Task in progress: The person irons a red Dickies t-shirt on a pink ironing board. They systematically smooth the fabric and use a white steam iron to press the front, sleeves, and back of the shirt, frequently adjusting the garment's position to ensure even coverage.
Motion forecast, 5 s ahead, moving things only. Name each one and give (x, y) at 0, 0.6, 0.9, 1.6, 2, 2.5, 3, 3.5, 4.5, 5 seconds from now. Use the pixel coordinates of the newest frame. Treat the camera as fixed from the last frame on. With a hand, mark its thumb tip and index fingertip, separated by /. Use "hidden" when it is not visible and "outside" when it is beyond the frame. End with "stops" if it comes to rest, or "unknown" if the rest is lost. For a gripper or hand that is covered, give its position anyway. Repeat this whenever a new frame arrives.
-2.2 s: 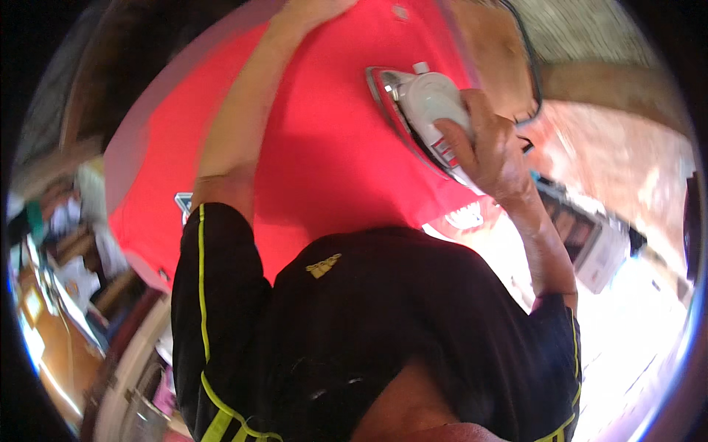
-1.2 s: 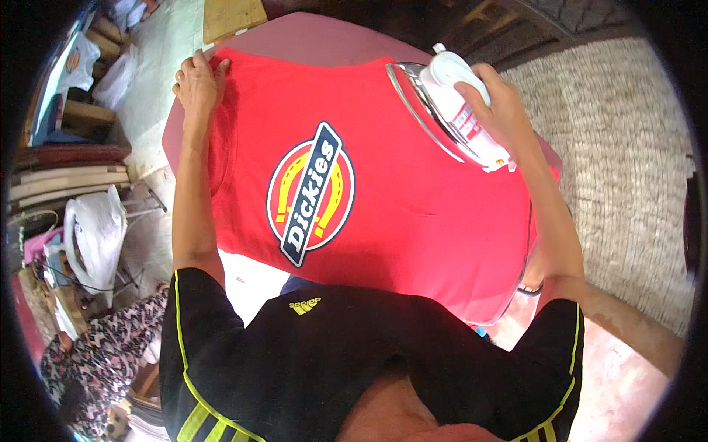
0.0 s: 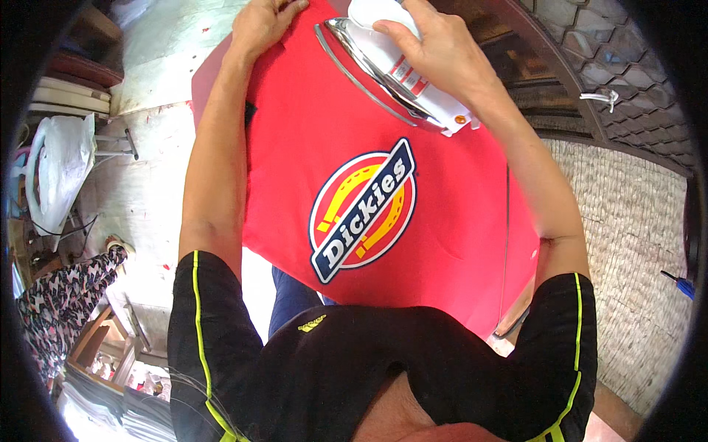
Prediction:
white steam iron: (393, 69) (357, 42) (348, 33) (394, 54) (366, 33) (341, 39) (403, 72) (386, 80) (362, 80) (297, 143)
red sleeveless Dickies shirt: (382, 182) (378, 178) (380, 183) (382, 180) (377, 182) (371, 188) (380, 194) (374, 192) (390, 202) (387, 209)
left hand: (301, 2)/(297, 2) (273, 25)/(264, 22) (275, 27)/(268, 22) (282, 24)/(269, 23) (278, 23)/(266, 25) (255, 15)/(259, 18) (312, 11)/(297, 11) (313, 10)/(300, 9) (248, 149)/(225, 122) (220, 162)/(216, 129)
right hand: (384, 24)/(409, 22) outside outside (382, 16)/(403, 15) outside outside (392, 48)/(404, 33) (389, 69)/(390, 49) (359, 58)/(360, 32) (324, 138)/(298, 101)

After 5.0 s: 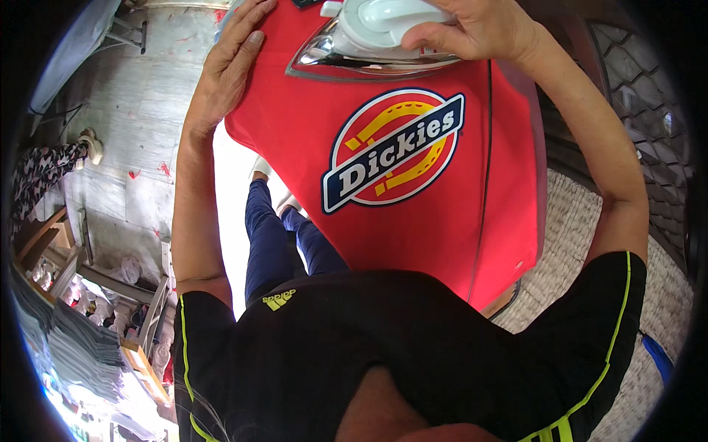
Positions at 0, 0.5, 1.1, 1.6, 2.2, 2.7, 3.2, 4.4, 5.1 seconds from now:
white steam iron: (378, 39) (368, 37) (616, 245) (542, 255) (500, 202) (516, 218) (482, 245) (487, 213) (509, 240)
red sleeveless Dickies shirt: (404, 160) (404, 160) (404, 160) (404, 160) (404, 160) (404, 160) (381, 166) (389, 155) (389, 155)
left hand: (264, 34)/(275, 3) (258, 33)/(274, 1) (465, 122)/(483, 82) (476, 77)/(493, 52) (475, 76)/(492, 52) (353, 270)/(407, 267) (361, 260)/(367, 267) (438, 153)/(467, 127) (488, 135)/(510, 111)
right hand: (410, 47)/(404, 1) (379, 39)/outside (632, 221)/(632, 210) (561, 236)/(552, 234) (529, 175)/(528, 184) (557, 179)/(548, 185) (527, 192)/(534, 188) (524, 195)/(516, 201) (543, 232)/(530, 239)

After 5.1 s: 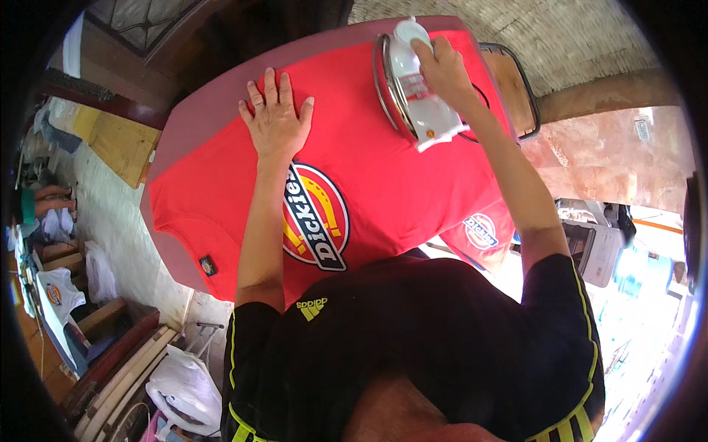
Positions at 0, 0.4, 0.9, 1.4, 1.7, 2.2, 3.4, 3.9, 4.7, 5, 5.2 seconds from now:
white steam iron: (415, 88) (438, 93) (537, 115) (521, 94) (527, 102) stops
red sleeveless Dickies shirt: (337, 171) (337, 171) (337, 171) (351, 155) (338, 173) (335, 180) (374, 79) (604, 56) (393, 194) (386, 171) (382, 167)
left hand: (308, 99)/(282, 74) (298, 100)/(273, 76) (468, 128)/(461, 93) (449, 189)/(456, 178) (397, 260)/(397, 243) (400, 254)/(379, 241) unknown
right hand: (410, 42)/(425, 48) (429, 51)/(432, 55) (547, 83)/(544, 98) (525, 66)/(524, 76) (524, 58)/(535, 51) (376, 58)/(373, 36) unknown

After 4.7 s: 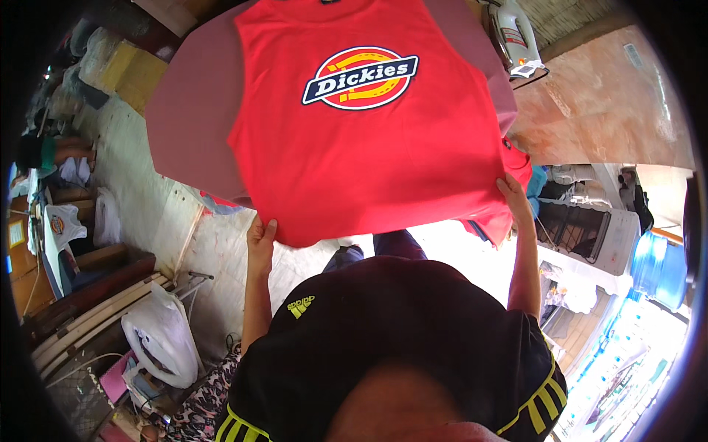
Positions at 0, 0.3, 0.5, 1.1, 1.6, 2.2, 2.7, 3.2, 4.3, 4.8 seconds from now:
red sleeveless Dickies shirt: (371, 127) (351, 88) (350, 88) (351, 75) (348, 74) (351, 55) (347, 82) (344, 79) (340, 91) (336, 92)
left hand: (273, 218)/(274, 205) (234, 159)/(224, 151) (229, 144)/(224, 142) (235, 81)/(226, 74) (258, 12)/(250, 15) (299, 41)/(268, 14) (288, 41)/(256, 25) (360, 83)/(321, 60) (243, 196)/(239, 207) (253, 202)/(253, 201)
right hand: (495, 179)/(492, 172) (490, 101)/(493, 90) (482, 80)/(480, 74) (461, 42)/(465, 32) outside outside (436, 102)/(447, 71) (440, 89)/(453, 61) (372, 79)/(361, 61) (228, 149)/(226, 144)

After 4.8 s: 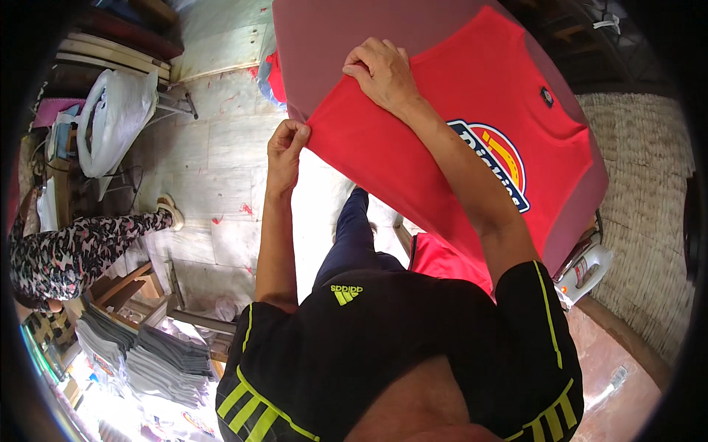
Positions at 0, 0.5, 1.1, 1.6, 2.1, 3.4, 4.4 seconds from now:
white steam iron: (582, 274) (582, 274) (572, 268) (568, 290) (536, 243) (492, 279) (457, 243)
red sleeveless Dickies shirt: (459, 144) (459, 152) (459, 152) (459, 152) (459, 152) (459, 152) (463, 163)
left hand: (307, 129)/(307, 128) (385, 117)/(373, 74) (485, 278)/(514, 262) (517, 208)/(536, 177) (515, 184)/(533, 157) (396, 96)/(366, 52) (352, 56)/(338, 52)
right hand: (348, 70)/(352, 65) (426, 201)/(427, 193) (579, 277)/(580, 279) (590, 286)/(582, 289) (560, 234)/(567, 234) (495, 297)/(508, 286) (454, 266)/(475, 254)

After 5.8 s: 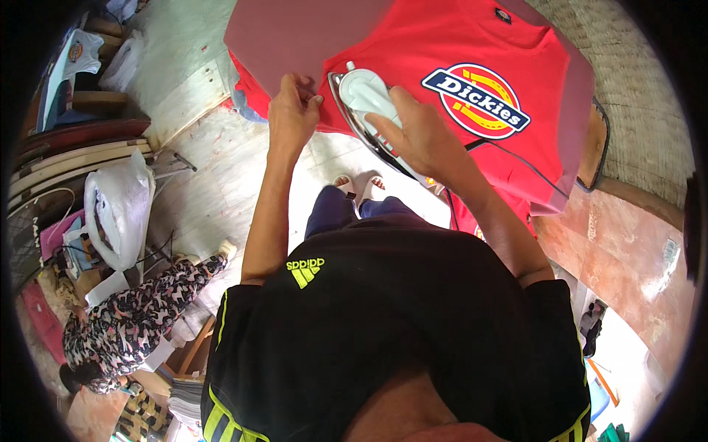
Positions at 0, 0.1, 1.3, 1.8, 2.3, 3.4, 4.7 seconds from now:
white steam iron: (376, 119) (361, 113) (360, 78) (400, 13) outside outside (395, 41)
red sleeveless Dickies shirt: (465, 94) (469, 92) (464, 75) (467, 35) (463, 16) (473, 20) (469, 33)
left hand: (306, 91)/(296, 79) (293, 79)/(286, 70) outside outside outside outside outside
right hand: (363, 121)/(383, 107) (356, 121)/(374, 104) (368, 90)/(386, 97) (404, 18)/(419, 16) outside outside/(457, 2) (413, 44)/(420, 51)

